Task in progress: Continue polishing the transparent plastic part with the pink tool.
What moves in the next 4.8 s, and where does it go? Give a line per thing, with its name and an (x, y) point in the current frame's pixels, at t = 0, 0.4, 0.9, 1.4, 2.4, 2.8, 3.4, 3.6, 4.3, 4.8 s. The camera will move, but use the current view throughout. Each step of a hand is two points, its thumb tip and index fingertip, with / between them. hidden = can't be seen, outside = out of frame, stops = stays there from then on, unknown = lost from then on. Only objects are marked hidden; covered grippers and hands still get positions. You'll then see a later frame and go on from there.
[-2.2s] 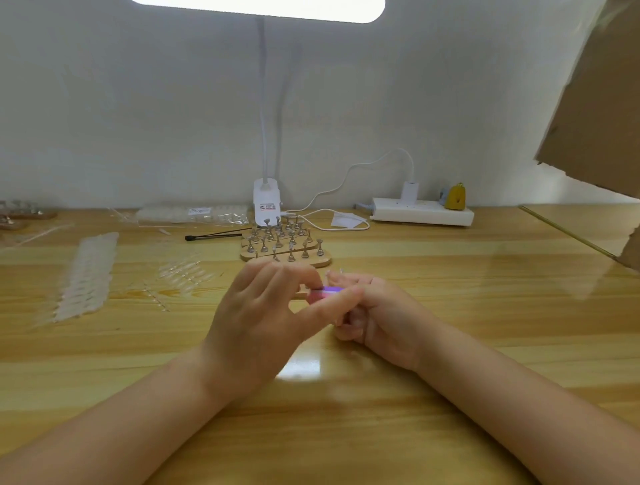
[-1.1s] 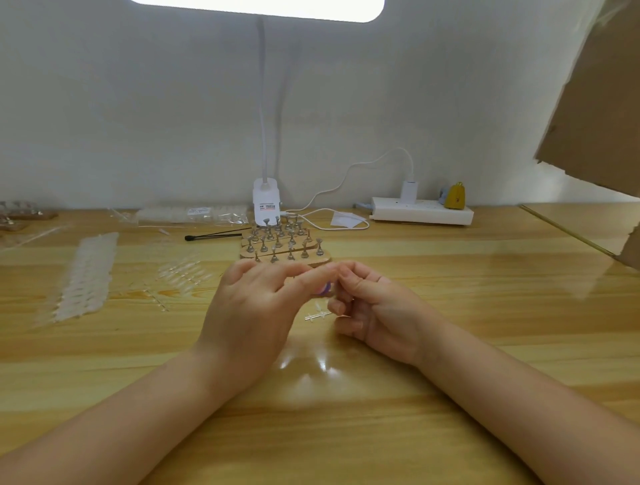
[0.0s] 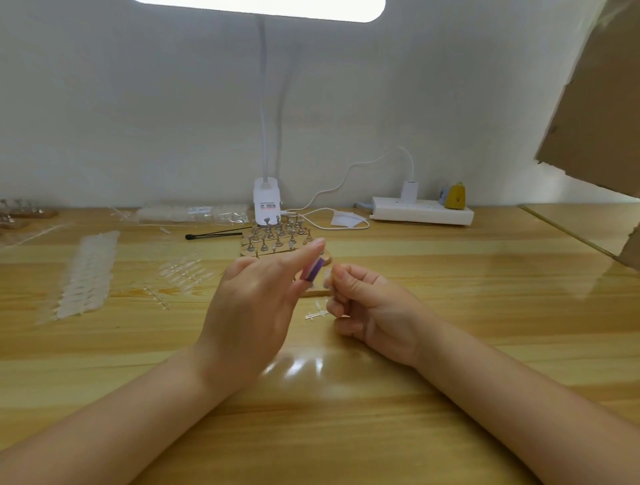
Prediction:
pink and purple nail buffer: (312, 269) (320, 279) (313, 270) (302, 284) (299, 327) stops
clear artificial nail tip: (332, 273) (332, 272) (330, 275) (325, 275) (315, 277) (258, 259) (273, 269) (272, 270) (312, 282) (313, 282)
small metal nail stand: hidden hidden hidden hidden hidden (341, 279) (350, 280) (349, 280) (319, 288) (318, 288)
wooden base with metal nail stands: (316, 293) (316, 293) (316, 293) (316, 293) (316, 293) (316, 293) (318, 295) (317, 296) (283, 299) (283, 299)
left hand: (305, 278)/(318, 243) (312, 285)/(331, 253) (312, 283)/(321, 248) (302, 286)/(328, 270) (310, 282)/(301, 271) (258, 260)/(251, 260) (277, 272)/(269, 269) (277, 271)/(269, 268) (317, 290)/(306, 276) (318, 290)/(304, 279)
right hand: (330, 270)/(326, 286) (330, 272)/(323, 285) (331, 268)/(327, 283) (325, 271)/(326, 290) (316, 279)/(325, 289) (376, 231)/(364, 262) (344, 279)/(347, 279) (343, 279)/(346, 278) (316, 293)/(309, 286) (316, 293)/(308, 287)

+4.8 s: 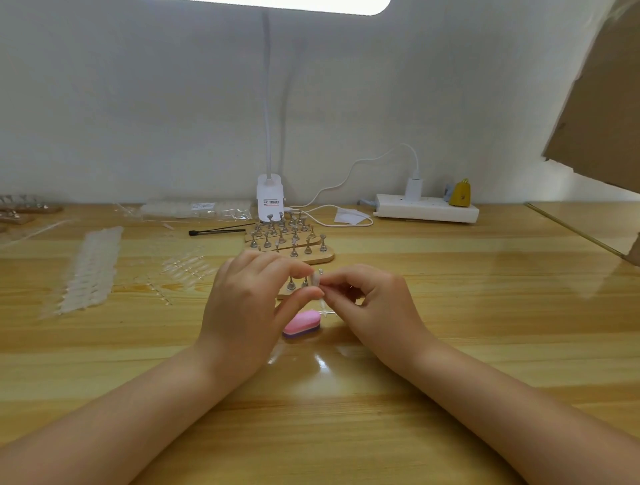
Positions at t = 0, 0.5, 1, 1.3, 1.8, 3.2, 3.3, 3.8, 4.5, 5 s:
pink and purple nail buffer: (302, 323) (302, 323) (302, 323) (302, 323) (315, 323) hidden hidden hidden (276, 301) (276, 301)
clear artificial nail tip: (316, 278) (314, 283) (336, 271) (348, 264) (365, 254) (353, 270) (353, 270) hidden hidden hidden
small metal nail stand: (321, 284) (320, 286) (340, 275) (351, 269) (367, 261) (354, 277) (354, 276) (354, 276) hidden hidden
wooden base with metal nail stands: (286, 295) (286, 295) (286, 295) (286, 295) (286, 295) (326, 292) (317, 294) stops
clear plastic sprue of nail tips: (328, 310) (328, 310) (328, 310) (328, 310) (328, 310) (345, 321) (345, 323) (338, 323) (314, 295) (314, 293)
left hand: (321, 287)/(307, 276) (321, 291)/(310, 279) (320, 286)/(317, 290) (320, 290)/(319, 298) (325, 305)/(319, 287) (324, 324)/(334, 296) (325, 326)/(335, 310) (315, 324)/(329, 300) (305, 289)/(304, 266) (308, 294)/(310, 269)
right hand: (319, 289)/(311, 284) (322, 289)/(316, 286) (322, 290)/(322, 292) (324, 294)/(321, 289) (359, 257)/(360, 264) (347, 272)/(347, 256) (350, 271)/(347, 255) (351, 278)/(350, 264) (320, 288)/(318, 280) (324, 283)/(330, 275)

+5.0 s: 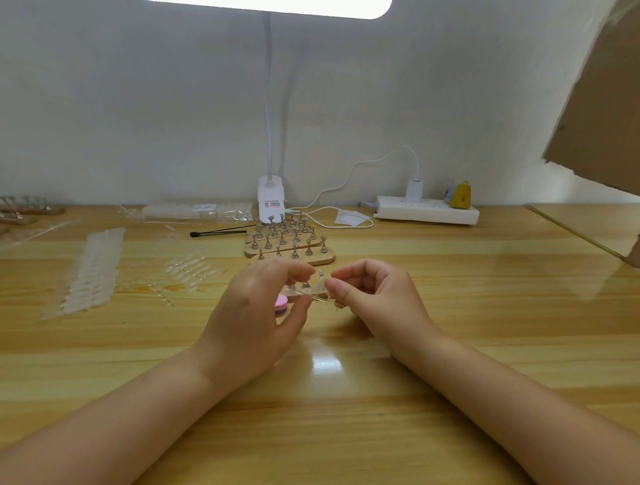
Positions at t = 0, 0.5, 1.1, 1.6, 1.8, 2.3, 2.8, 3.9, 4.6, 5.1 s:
pink and purple nail buffer: (280, 303) (280, 303) (280, 303) (280, 303) (280, 303) (281, 302) (278, 304) (325, 281) (317, 278) (334, 283)
clear plastic sprue of nail tips: (315, 295) (304, 301) (312, 328) stops
left hand: (309, 296)/(311, 271) (279, 266)/(276, 264) (306, 287)/(311, 288) (310, 294)/(312, 285) (311, 295)/(316, 288) (289, 311)/(288, 284) (289, 300)/(283, 292) (318, 281)/(327, 260) (312, 284)/(316, 270) (327, 286)/(331, 268)
right hand: (325, 285)/(331, 277) (320, 294)/(322, 283) (310, 292)/(306, 279) (311, 292)/(309, 295) (311, 293)/(315, 299) (335, 270)/(333, 276) (335, 275)/(329, 277) (330, 276)/(330, 281) (332, 279)/(337, 287) (329, 281)/(333, 284)

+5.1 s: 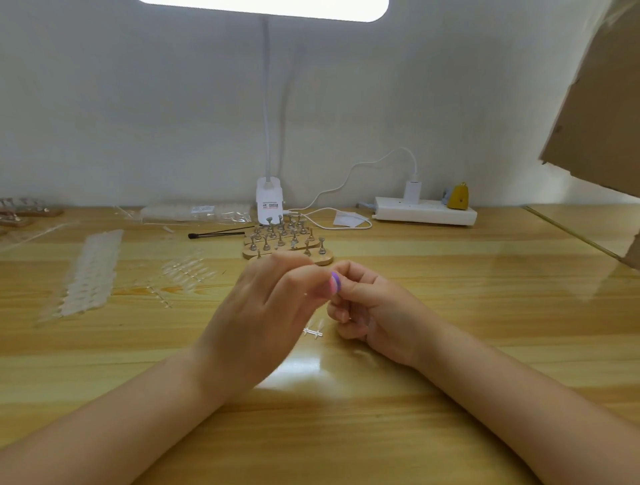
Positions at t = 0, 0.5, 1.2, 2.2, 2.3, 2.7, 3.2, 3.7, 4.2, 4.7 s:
pink and purple nail buffer: (331, 284) (313, 284) (313, 276) (322, 281) (341, 290) (338, 291) (320, 279) (322, 280) (312, 279) (315, 292)
left hand: (325, 287)/(328, 269) (307, 284)/(317, 264) (311, 281)/(321, 258) (303, 277)/(316, 266) (321, 291)/(339, 285) (314, 296)/(337, 292) (302, 279)/(316, 273) (299, 284)/(327, 284) (307, 283)/(312, 263) (320, 294)/(318, 275)

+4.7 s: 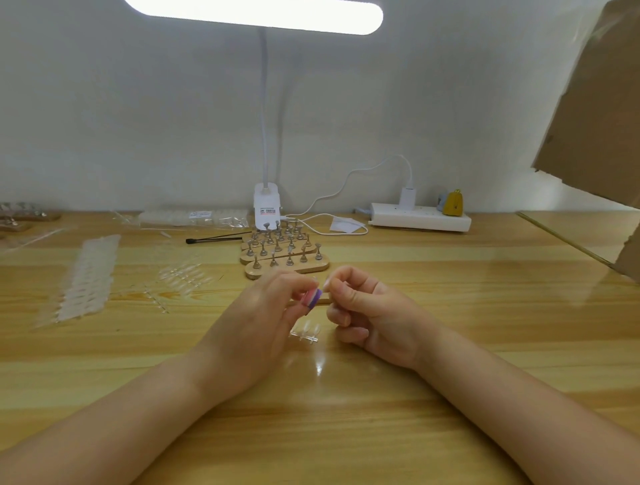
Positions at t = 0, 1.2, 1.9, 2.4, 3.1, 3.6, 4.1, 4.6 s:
pink and purple nail buffer: (311, 298) (303, 287) (299, 285) (316, 293) (317, 292) (308, 286) (332, 300) (322, 293)
left hand: (316, 300)/(313, 281) (300, 293)/(307, 270) (298, 289)/(301, 272) (311, 296)/(317, 274) (311, 294)/(320, 273) (302, 285)/(305, 275) (306, 297)/(332, 300) (286, 282)/(305, 275)
right hand: (328, 287)/(330, 290) (318, 291)/(323, 295) (324, 286)/(322, 296) (322, 289)/(313, 298) (327, 283)/(321, 296) (324, 281)/(326, 298) (322, 284)/(320, 303) (322, 284)/(326, 302)

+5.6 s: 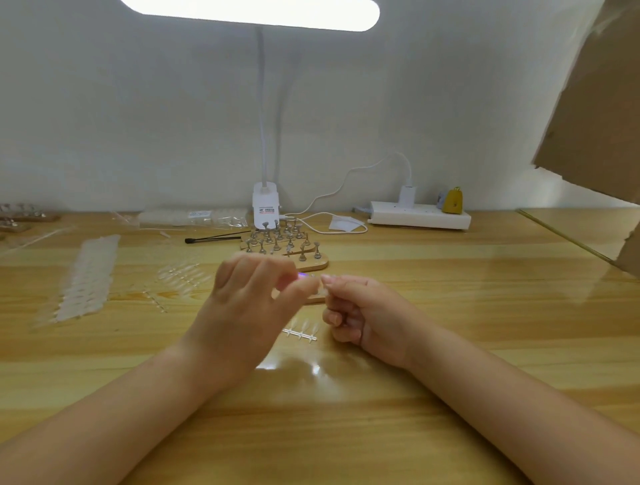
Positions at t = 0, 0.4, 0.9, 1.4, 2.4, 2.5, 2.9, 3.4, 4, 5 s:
clear artificial nail tip: (321, 280) (320, 286) (318, 295) (285, 273) (280, 279) (279, 279) (308, 291) (306, 289) (308, 285) (334, 270)
small metal nail stand: hidden hidden hidden hidden (334, 288) (333, 284) (314, 296) (311, 294) (314, 290) (337, 277)
left hand: (277, 287)/(311, 276) (254, 274)/(268, 259) (325, 308)/(327, 286) (289, 277)/(287, 271) (279, 278)/(274, 275) (278, 275)/(273, 276) (309, 295)/(304, 288) (306, 293)/(304, 288) (312, 295)/(311, 287) (297, 287)/(299, 307)
right hand: (317, 279)/(330, 297) (319, 279)/(329, 299) (317, 282)/(318, 302) (322, 271)/(328, 302) (336, 282)/(334, 285) (335, 284)/(333, 286) (315, 298)/(311, 298) (313, 297)/(305, 293) (320, 295)/(315, 292) (336, 280)/(336, 285)

